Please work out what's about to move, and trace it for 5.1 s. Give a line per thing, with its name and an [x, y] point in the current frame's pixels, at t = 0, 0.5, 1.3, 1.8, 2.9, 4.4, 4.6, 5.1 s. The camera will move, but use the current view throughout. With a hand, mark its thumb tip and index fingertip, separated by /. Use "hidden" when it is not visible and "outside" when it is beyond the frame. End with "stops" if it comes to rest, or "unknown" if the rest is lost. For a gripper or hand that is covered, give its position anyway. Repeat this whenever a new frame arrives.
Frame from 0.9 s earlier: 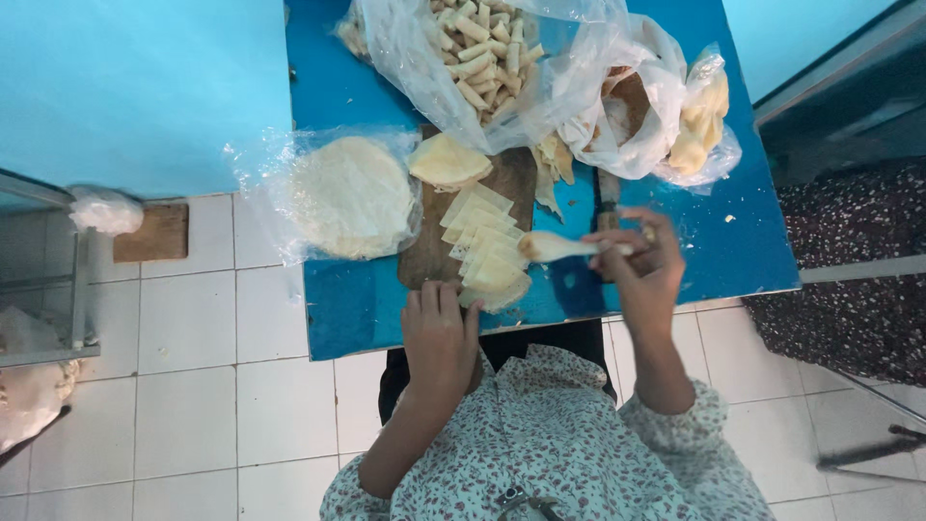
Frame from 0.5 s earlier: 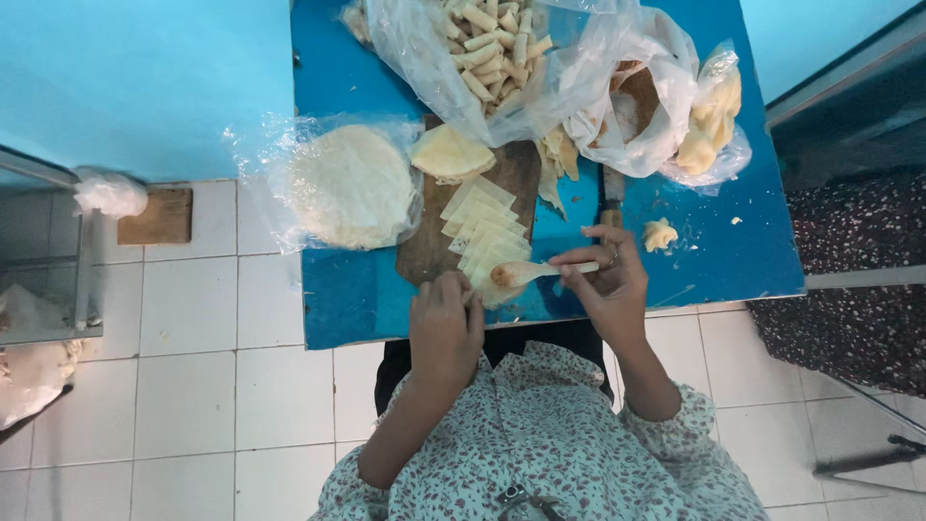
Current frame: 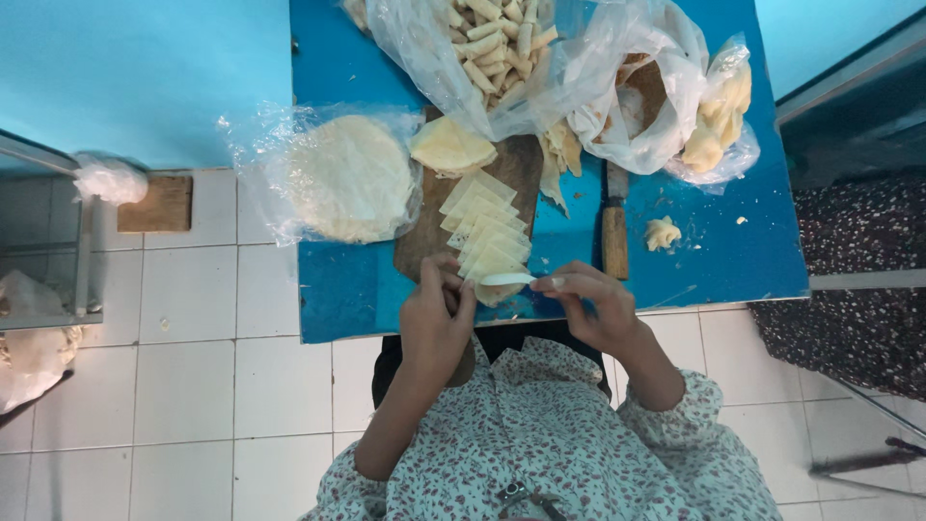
white plastic spoon: [524, 279] [530, 280] [650, 92] [629, 108] stops
thin pastry wrapper wedge: [496, 285] [496, 285] [505, 273] [504, 272] [498, 274] [493, 273] [495, 268] [493, 264]
left hand: [472, 285]/[454, 267] [480, 287]/[468, 267] [499, 294]/[486, 266] [497, 303]/[494, 275] [500, 315]/[496, 288] [492, 303]/[488, 288] [487, 295]/[487, 284] [481, 287]/[488, 272]
right hand: [557, 285]/[558, 278] [562, 286]/[568, 281] [681, 115]/[748, 62] [518, 287]/[543, 248] [521, 309]/[518, 280] [510, 295]/[513, 268] [508, 296]/[513, 270] [508, 280]/[506, 244]

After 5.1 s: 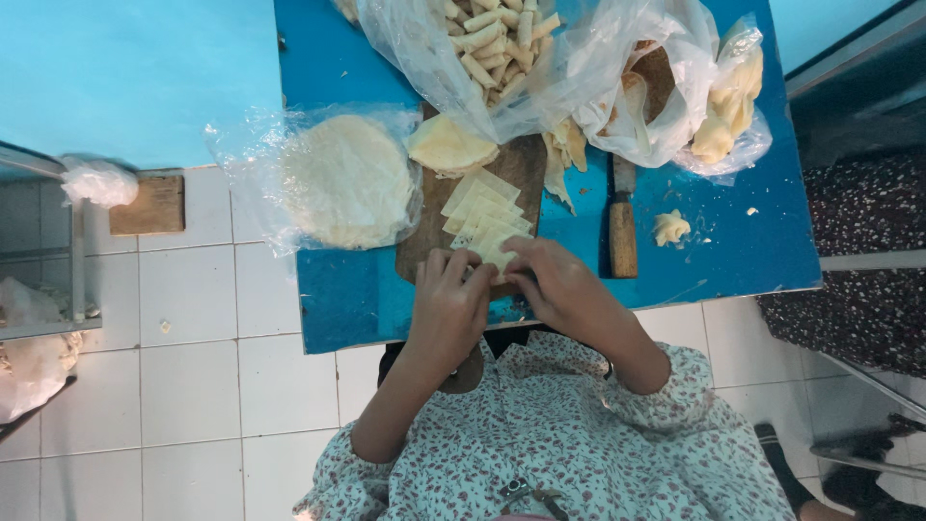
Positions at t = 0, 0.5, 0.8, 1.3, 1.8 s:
left hand: [485, 288]/[492, 273] [489, 282]/[494, 271] [497, 285]/[494, 272] [490, 274]/[487, 263] [494, 279]/[477, 219]
right hand: [514, 280]/[511, 244] [516, 281]/[516, 260] [515, 276]/[515, 253] [516, 285]/[518, 274] [507, 256]/[509, 242]

